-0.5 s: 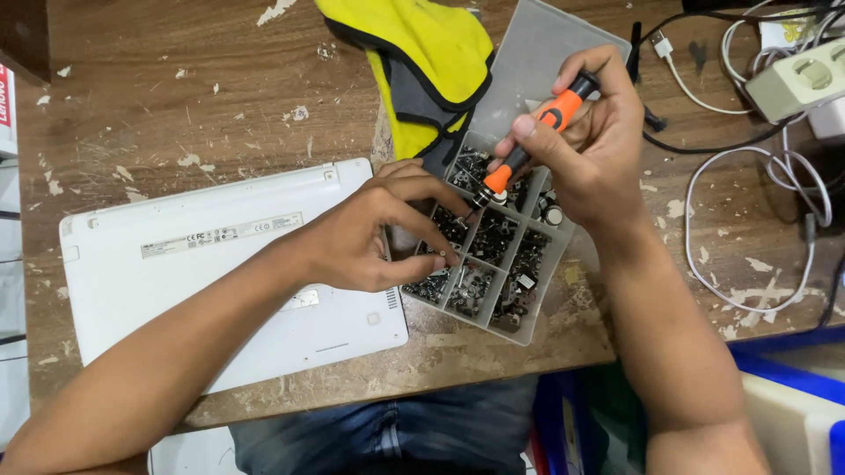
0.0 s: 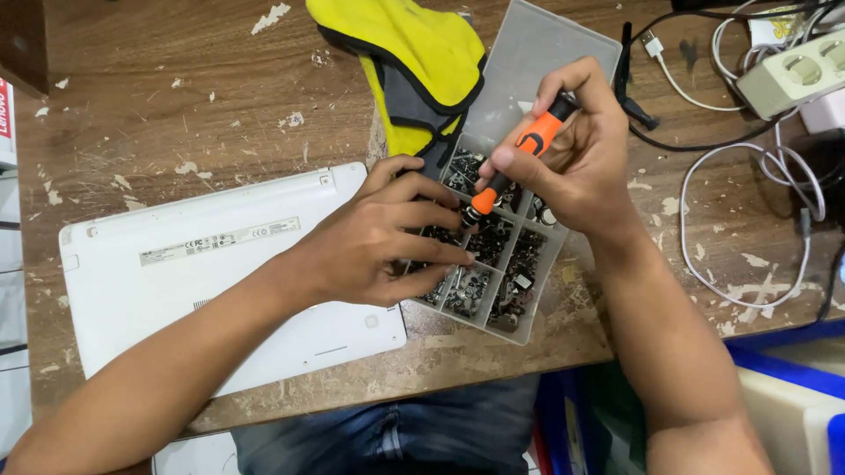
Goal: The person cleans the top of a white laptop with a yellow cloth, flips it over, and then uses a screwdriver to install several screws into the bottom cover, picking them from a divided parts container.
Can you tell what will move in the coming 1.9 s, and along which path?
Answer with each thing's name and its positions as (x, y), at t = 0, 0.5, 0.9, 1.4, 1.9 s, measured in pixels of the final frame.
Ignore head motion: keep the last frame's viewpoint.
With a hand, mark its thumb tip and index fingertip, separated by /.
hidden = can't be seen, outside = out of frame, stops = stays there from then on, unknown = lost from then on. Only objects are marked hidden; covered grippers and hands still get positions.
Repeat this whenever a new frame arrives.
orange and black screwdriver: (524, 149) (555, 157) (539, 165) (549, 157) (536, 142)
left hand: (453, 270)/(472, 265) (458, 260)/(456, 257) (446, 253)/(449, 256) (444, 233)/(449, 253) (431, 213)/(442, 238)
right hand: (494, 152)/(537, 117) (531, 153)/(581, 118) (517, 173)/(566, 131) (524, 175)/(573, 133) (509, 159)/(559, 120)

